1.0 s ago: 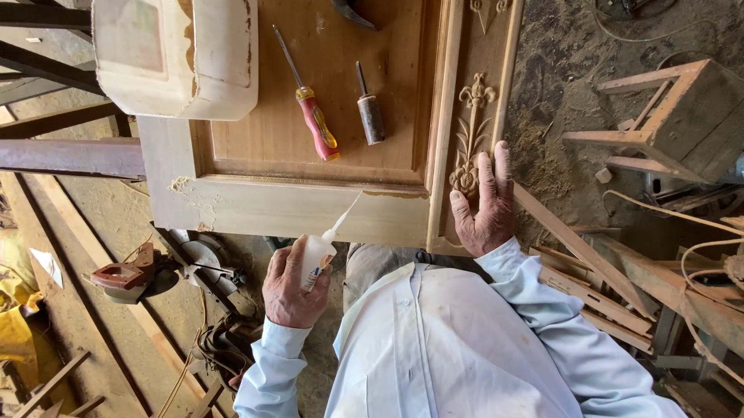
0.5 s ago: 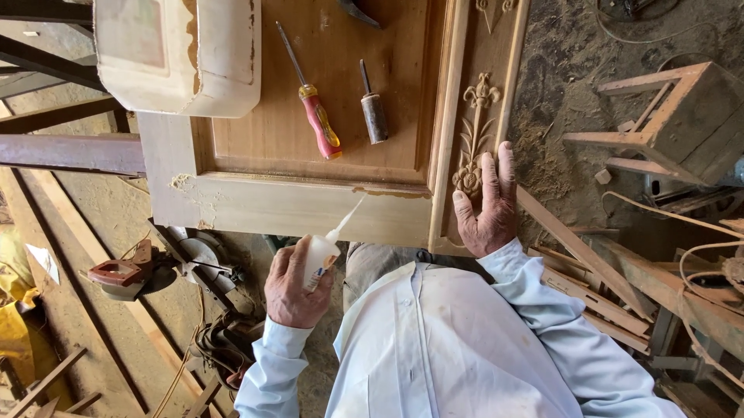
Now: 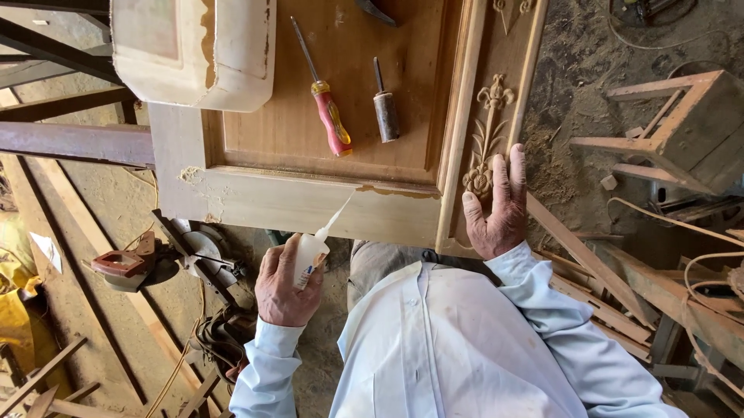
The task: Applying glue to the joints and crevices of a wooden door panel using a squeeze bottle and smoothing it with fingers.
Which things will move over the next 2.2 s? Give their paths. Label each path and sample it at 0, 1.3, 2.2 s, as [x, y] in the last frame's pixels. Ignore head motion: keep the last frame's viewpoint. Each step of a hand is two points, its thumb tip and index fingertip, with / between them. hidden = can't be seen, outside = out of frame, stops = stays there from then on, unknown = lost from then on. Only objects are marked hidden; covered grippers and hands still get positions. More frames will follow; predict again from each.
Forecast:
white plastic glue bottle: [309, 258] [277, 258] [255, 256]
left hand: [321, 261]/[299, 237] [290, 262]/[264, 238] [273, 262]/[245, 237]

